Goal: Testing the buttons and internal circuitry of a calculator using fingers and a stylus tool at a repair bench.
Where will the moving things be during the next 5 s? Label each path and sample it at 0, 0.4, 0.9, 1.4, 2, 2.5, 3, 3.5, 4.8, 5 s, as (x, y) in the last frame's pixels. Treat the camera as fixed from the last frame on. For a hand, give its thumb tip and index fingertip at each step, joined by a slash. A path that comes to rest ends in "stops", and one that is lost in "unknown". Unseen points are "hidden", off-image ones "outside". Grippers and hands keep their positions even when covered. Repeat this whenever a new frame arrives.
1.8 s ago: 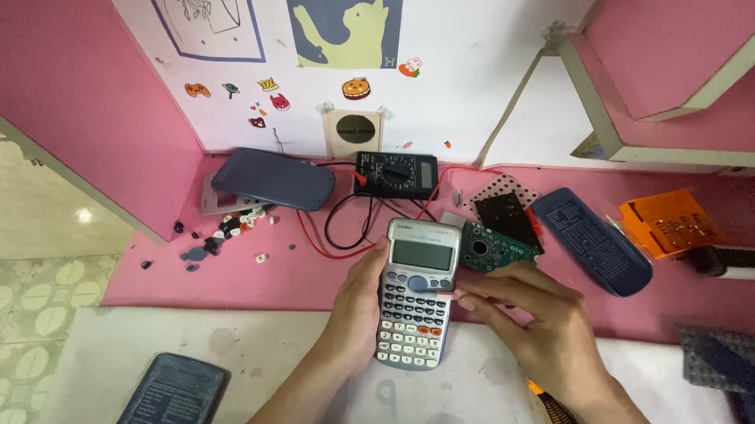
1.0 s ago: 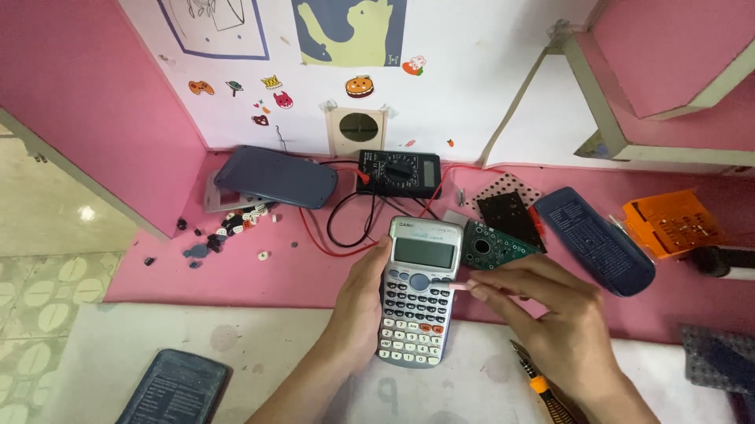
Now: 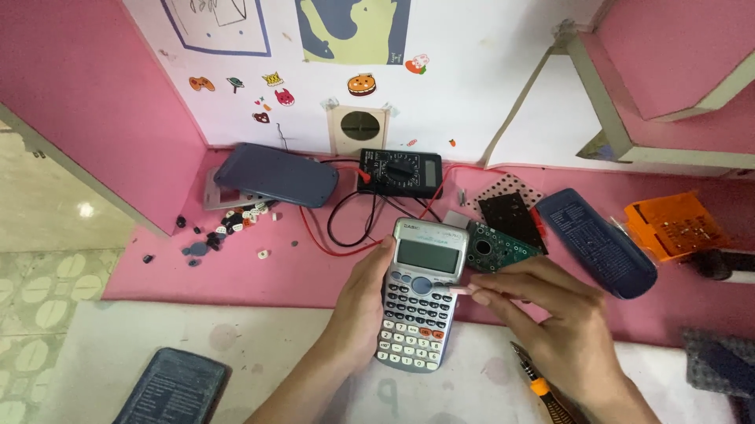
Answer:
thin pink stylus brush: (486, 291) (495, 282) (503, 279) (501, 277) (490, 282) (499, 269) (500, 266) (502, 271) (490, 279) (488, 287)
left hand: (388, 239)/(409, 240) (388, 239)/(404, 242) (392, 241)/(418, 245) (393, 243)/(405, 244) (391, 243)/(411, 242) (393, 243)/(413, 245) (393, 243)/(424, 247) stops
right hand: (482, 300)/(481, 279) (491, 288)/(488, 272) (497, 286)/(495, 269) (492, 289)/(485, 271) (484, 288)/(482, 271) (490, 278)/(487, 262) (492, 277)/(489, 260) (498, 278)/(493, 263) (490, 287)/(485, 269) (484, 291)/(478, 274)

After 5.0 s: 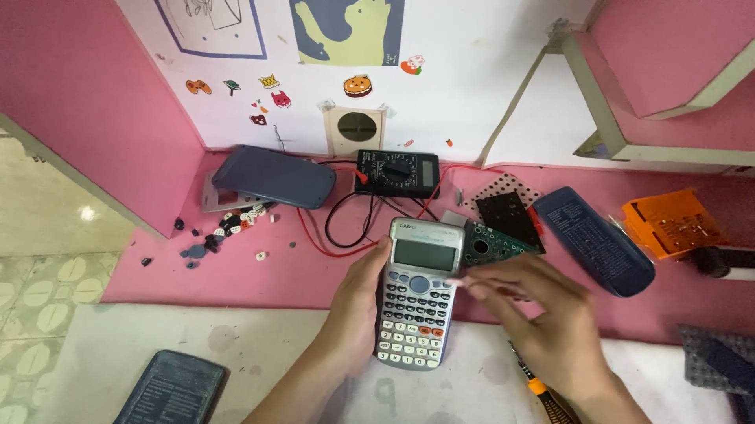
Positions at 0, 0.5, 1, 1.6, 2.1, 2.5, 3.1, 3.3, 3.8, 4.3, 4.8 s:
silver Casio scientific calculator: (418, 292) (418, 292) (416, 290) (409, 282) stops
thin pink stylus brush: (484, 285) (481, 288) (474, 291) (467, 306) (459, 314) (457, 314) (461, 316) (457, 317) (456, 317) (462, 321) (461, 322)
left hand: (385, 237)/(421, 243) (384, 236)/(422, 244) (384, 235)/(419, 240) (369, 230)/(413, 234) (364, 231)/(406, 233) (363, 230)/(406, 231) (364, 231)/(406, 232) stops
right hand: (479, 289)/(473, 272) (475, 294)/(470, 274) (466, 304)/(463, 279) (457, 313)/(457, 294) (440, 319)/(452, 313) (439, 322)/(455, 311) (435, 322)/(463, 317) (432, 324)/(458, 318) (432, 328)/(455, 321) (435, 334)/(462, 326) (434, 337)/(460, 328)

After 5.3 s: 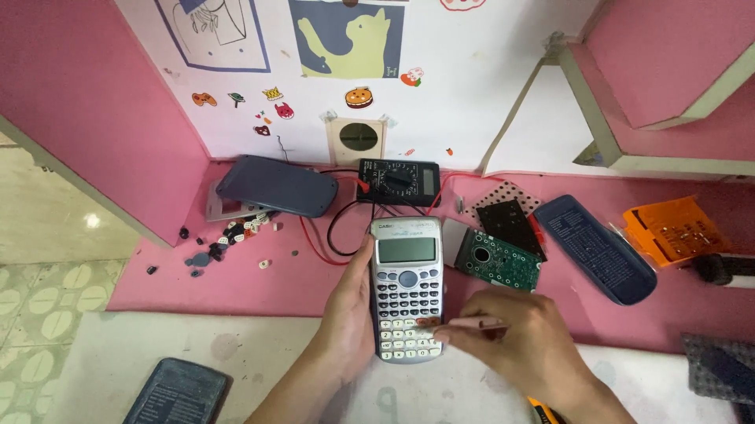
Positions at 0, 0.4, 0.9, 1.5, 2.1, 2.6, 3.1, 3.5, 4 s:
thin pink stylus brush: (459, 324) (471, 314) (466, 321) (475, 307) (473, 309) (482, 288) (505, 267) (485, 279) (477, 280)
left hand: (368, 241)/(409, 245) (372, 241)/(412, 247) (373, 243)/(415, 248) (373, 245)/(413, 249) (373, 242)/(413, 245) (374, 243)/(413, 241) (375, 236)/(412, 228) (375, 242)/(410, 235) (377, 236)/(411, 234)
right hand: (438, 336)/(461, 327) (445, 325)/(470, 316) (442, 332)/(465, 320) (450, 320)/(471, 305) (461, 320)/(473, 310) (481, 295)/(479, 290) (497, 274)/(499, 268) (484, 286)/(482, 282) (479, 287)/(474, 285)

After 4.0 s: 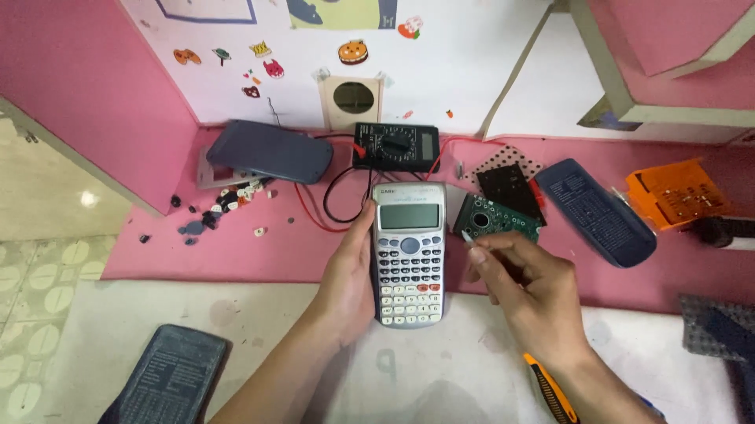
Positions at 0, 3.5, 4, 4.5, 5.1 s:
left hand: (368, 202)/(406, 200) (364, 197)/(424, 203) stops

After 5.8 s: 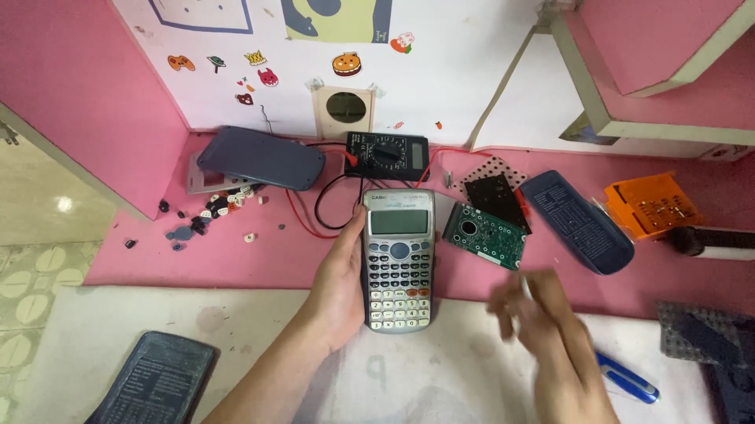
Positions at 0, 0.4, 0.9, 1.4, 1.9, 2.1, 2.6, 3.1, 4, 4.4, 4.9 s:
thin pink stylus brush: (526, 292) (480, 227) (455, 240) (452, 235) (451, 238) (450, 238) (447, 240) stops
right hand: (516, 296)/(513, 311) (476, 237)/(460, 217) (461, 244)/(450, 253) (456, 242)/(449, 251) (455, 246)/(448, 248) (455, 248)/(445, 249) (452, 250)/(444, 257) (452, 253)/(441, 255) (448, 251)/(440, 259) (448, 249)/(436, 247) (449, 249)/(439, 252)

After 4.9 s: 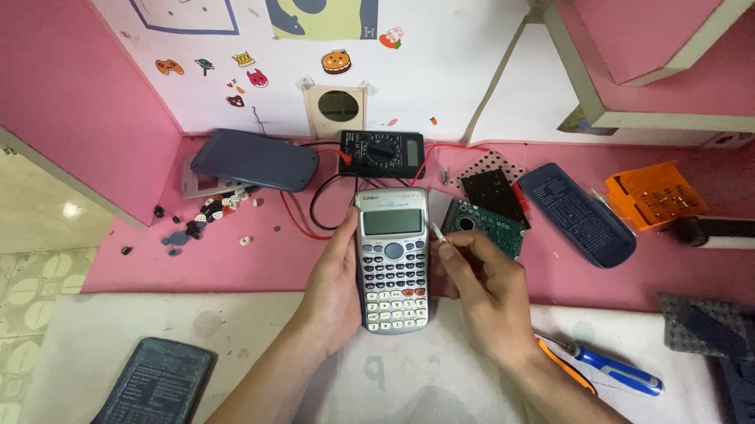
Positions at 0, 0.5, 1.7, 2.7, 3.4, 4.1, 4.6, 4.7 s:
silver Casio scientific calculator: (394, 260) (394, 261) (395, 261) (395, 262) (395, 263) (392, 266) (391, 277) (391, 277)
thin pink stylus brush: (441, 239) (444, 240) (443, 243) (441, 244) (443, 247) (440, 264) (452, 262) (452, 265)
left hand: (352, 211)/(393, 208) (353, 211)/(397, 209) (352, 213)/(395, 209) (352, 214)/(393, 212) (351, 213)/(394, 214) (351, 216)/(392, 218) (361, 218)/(396, 220) (362, 219)/(399, 223)
right hand: (447, 249)/(437, 253) (450, 251)/(439, 251) (448, 252)/(437, 257) (446, 255)/(438, 262) (450, 258)/(441, 265) (434, 272)/(432, 258) stops

